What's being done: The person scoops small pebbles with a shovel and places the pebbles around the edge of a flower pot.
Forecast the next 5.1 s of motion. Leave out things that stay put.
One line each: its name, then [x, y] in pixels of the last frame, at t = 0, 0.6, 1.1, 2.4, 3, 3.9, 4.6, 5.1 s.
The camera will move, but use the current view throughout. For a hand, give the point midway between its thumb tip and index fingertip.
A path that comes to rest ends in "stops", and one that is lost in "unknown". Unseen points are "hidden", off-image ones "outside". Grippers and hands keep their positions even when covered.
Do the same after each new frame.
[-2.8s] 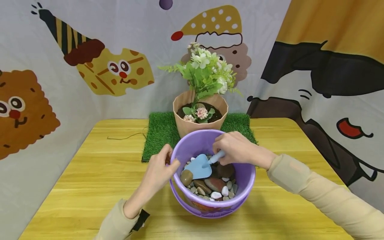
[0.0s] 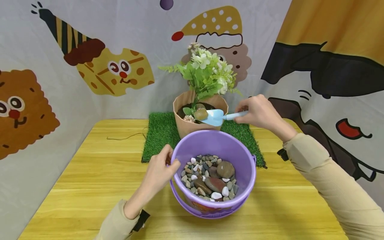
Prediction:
light blue toy shovel: [220, 117] [210, 112] [201, 110] [195, 108] [195, 101] [216, 128] [222, 156] [230, 165]
small tan oval stone: [200, 114] [193, 107] [187, 105] [186, 103] hidden hidden hidden hidden
right hand: [238, 117] [225, 111] [214, 111] [208, 106] [210, 105] [238, 129] [246, 153] [250, 157]

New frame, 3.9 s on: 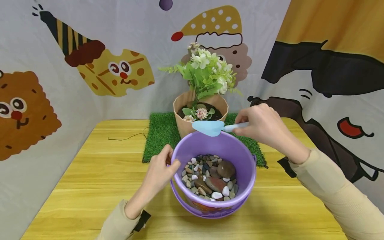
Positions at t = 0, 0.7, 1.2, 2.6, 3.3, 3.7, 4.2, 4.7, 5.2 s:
light blue toy shovel: [216, 128] [223, 156] [230, 165] [226, 168] [215, 169] [211, 170] [209, 171] [210, 165] [214, 160]
reddish-brown oval stone: [217, 184] [217, 184] [217, 184] [213, 182] [192, 178] [192, 177] [191, 178] [191, 172] [194, 166]
right hand: [238, 128] [246, 152] [250, 157] [236, 156] [232, 161] [226, 163] [223, 163] [227, 157] [232, 154]

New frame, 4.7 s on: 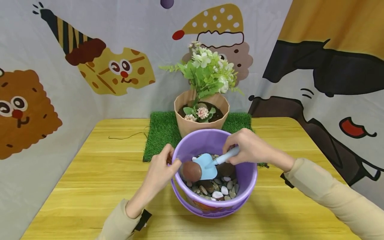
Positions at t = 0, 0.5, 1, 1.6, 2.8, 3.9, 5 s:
light blue toy shovel: [211, 165] [215, 159] [219, 150] [222, 137] [210, 113] [198, 109] [194, 110]
reddish-brown oval stone: [191, 171] [195, 165] [198, 153] [200, 137] [193, 109] [185, 105] [183, 108]
right hand: [228, 157] [234, 154] [238, 145] [239, 135] [225, 111] [212, 108] [204, 105]

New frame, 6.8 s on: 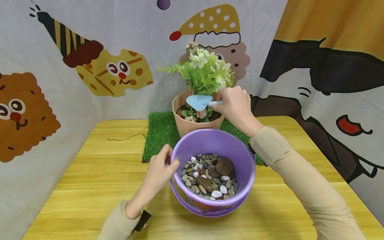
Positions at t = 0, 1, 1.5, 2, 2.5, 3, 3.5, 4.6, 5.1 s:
light blue toy shovel: [203, 103] [210, 124] [215, 144] [223, 164] [221, 171] [221, 171] [219, 173] [204, 170] [208, 163]
elongated brown stone: [205, 183] [205, 183] [205, 183] [205, 183] [205, 183] [205, 183] [202, 184] [185, 179] [187, 174]
right hand: [221, 106] [231, 125] [238, 143] [242, 158] [239, 161] [240, 162] [238, 162] [221, 163] [227, 157]

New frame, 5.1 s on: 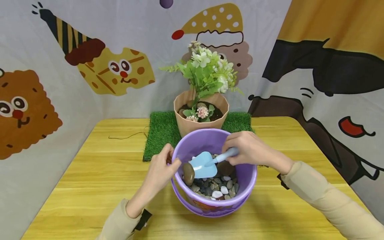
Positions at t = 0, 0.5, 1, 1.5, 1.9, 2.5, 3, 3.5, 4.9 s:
light blue toy shovel: [209, 163] [213, 153] [217, 140] [219, 127] [219, 118] [215, 111] [212, 111] [209, 112] [209, 113]
elongated brown stone: [188, 173] [192, 160] [195, 144] [196, 127] [196, 119] [194, 110] [192, 112] [190, 114] hidden
right hand: [228, 157] [233, 149] [238, 138] [239, 125] [237, 117] [232, 110] [230, 111] [227, 111] [230, 113]

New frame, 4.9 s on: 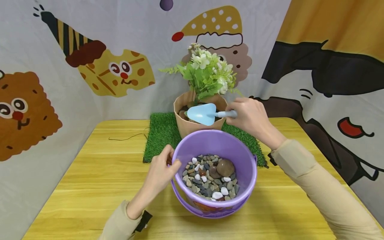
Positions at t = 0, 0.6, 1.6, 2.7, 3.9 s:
light blue toy shovel: [209, 114] [215, 132] [215, 163] [213, 165] [211, 174]
right hand: [230, 114] [239, 131] [231, 154] [230, 159] [228, 166]

